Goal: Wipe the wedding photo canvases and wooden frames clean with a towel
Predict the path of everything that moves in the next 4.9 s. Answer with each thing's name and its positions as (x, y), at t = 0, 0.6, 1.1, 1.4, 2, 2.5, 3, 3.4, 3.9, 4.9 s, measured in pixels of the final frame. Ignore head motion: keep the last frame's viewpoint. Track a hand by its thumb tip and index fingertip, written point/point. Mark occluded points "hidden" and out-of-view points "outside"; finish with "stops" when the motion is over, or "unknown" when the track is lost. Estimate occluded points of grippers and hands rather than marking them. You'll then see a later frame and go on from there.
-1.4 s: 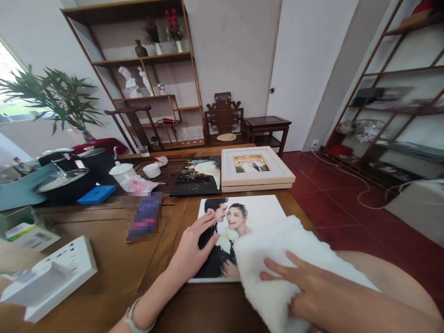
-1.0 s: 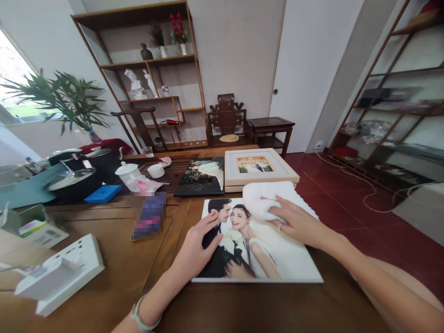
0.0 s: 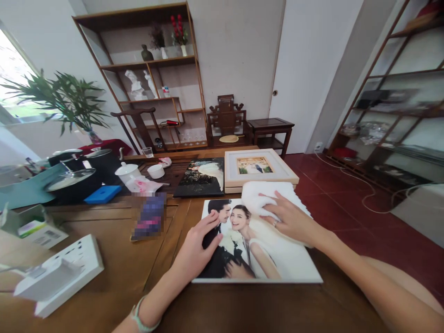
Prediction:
white towel: (272, 200) (265, 242) (272, 215) (280, 278) (269, 206) (266, 244) (271, 202) (274, 272) (263, 202) (255, 207)
right hand: (264, 219)/(257, 219) (277, 279)/(256, 278) (274, 242)/(261, 243) (285, 324)/(256, 324) (266, 229)/(256, 230) (276, 278)/(258, 277) (265, 221)/(256, 223) (267, 316)/(257, 319) (254, 220)/(245, 219) (241, 231)/(235, 229)

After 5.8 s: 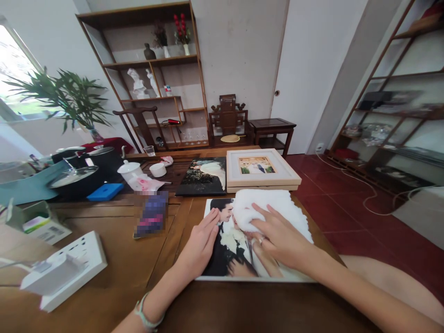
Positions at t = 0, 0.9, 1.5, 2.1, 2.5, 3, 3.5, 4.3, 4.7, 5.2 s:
white towel: (269, 213) (276, 222) (238, 201) (289, 229) (274, 225) (289, 235) (272, 212) (272, 246) (271, 212) (271, 247)
left hand: (217, 227)/(223, 214) (223, 233)/(227, 220) stops
right hand: (256, 235)/(247, 233) (272, 247)/(262, 250) (229, 215)/(230, 222) (291, 263)/(285, 270) (279, 255)/(269, 257) (286, 266)/(280, 271) (273, 237)/(265, 237) (273, 282)/(263, 285) (266, 235)/(257, 238) (265, 283)/(255, 283)

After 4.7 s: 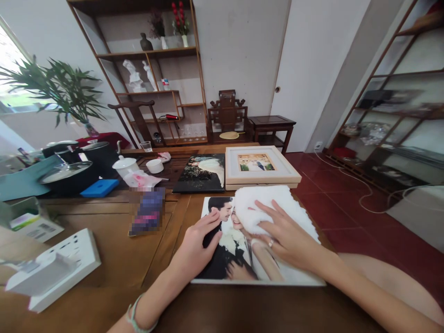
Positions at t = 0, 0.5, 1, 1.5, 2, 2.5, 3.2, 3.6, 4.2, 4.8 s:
white towel: (271, 210) (270, 246) (269, 228) (266, 223) (270, 252) (265, 213) (268, 245) (239, 202) (291, 215) (275, 210)
right hand: (264, 234)/(256, 237) (263, 283)/(253, 283) (259, 264)/(251, 264) (258, 254)/(252, 255) (258, 295)/(246, 293) (250, 235)/(248, 236) (273, 282)/(256, 281) (225, 214)/(234, 227) (283, 235)/(284, 242) (267, 229)/(264, 232)

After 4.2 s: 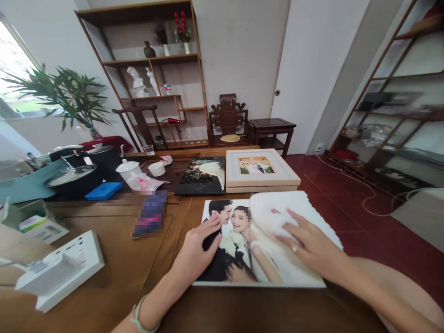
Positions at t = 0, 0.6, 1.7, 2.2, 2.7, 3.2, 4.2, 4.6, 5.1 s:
white towel: (289, 217) (274, 212) (271, 211) (267, 247) (277, 253) (266, 210) (264, 234) (260, 230) (257, 270)
left hand: (221, 234)/(226, 224) (221, 235)/(225, 225) (221, 235)/(226, 226) (220, 235)/(228, 226) (220, 234)/(227, 225) (221, 235)/(226, 225) (219, 234)/(227, 225) (219, 235)/(228, 226) (211, 228)/(221, 218)
right hand: (281, 237)/(283, 244) (266, 231)/(263, 234) (265, 235)/(259, 237) (269, 282)/(257, 284) (252, 283)/(250, 276) (253, 234)/(249, 233) (248, 270)/(241, 266) (251, 260)/(244, 256) (244, 295)/(228, 283)

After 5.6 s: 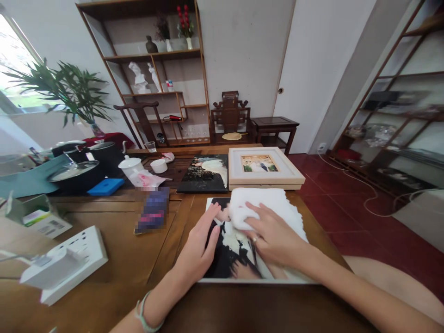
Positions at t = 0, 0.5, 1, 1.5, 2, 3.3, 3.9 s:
white towel: (266, 212) (263, 251) (240, 198) (293, 215) (284, 220) (291, 287) (285, 297)
left hand: (216, 227)/(221, 209) (221, 227)/(227, 218) (224, 232)/(232, 225) (225, 232)/(229, 224) (224, 232)/(229, 224) (217, 229)/(232, 215) (253, 269)/(225, 226)
right hand: (249, 234)/(240, 233) (262, 290)/(253, 291) (228, 216)/(229, 221) (286, 238)/(280, 241) (280, 248)/(274, 250) (328, 248)/(309, 238) (318, 273)/(292, 247)

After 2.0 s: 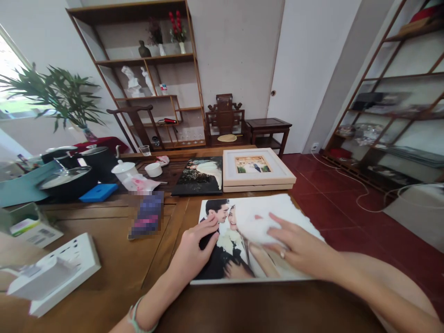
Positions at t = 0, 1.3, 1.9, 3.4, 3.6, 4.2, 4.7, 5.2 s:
white towel: (274, 219) (278, 283) (271, 293) hidden (140, 293) stops
white wedding portrait canvas: (250, 237) (250, 237) (250, 237) (251, 237) (256, 238) (288, 226) (273, 243) (259, 242)
left hand: (217, 234)/(222, 225) (206, 231)/(224, 217) (241, 268)/(214, 228) unknown
right hand: (270, 247)/(265, 249) (309, 245)/(294, 236) (299, 268)/(278, 245) (230, 274)/(215, 256) (244, 264)/(227, 252) (354, 242)/(348, 221) (309, 261)/(312, 241) (307, 270)/(302, 251)

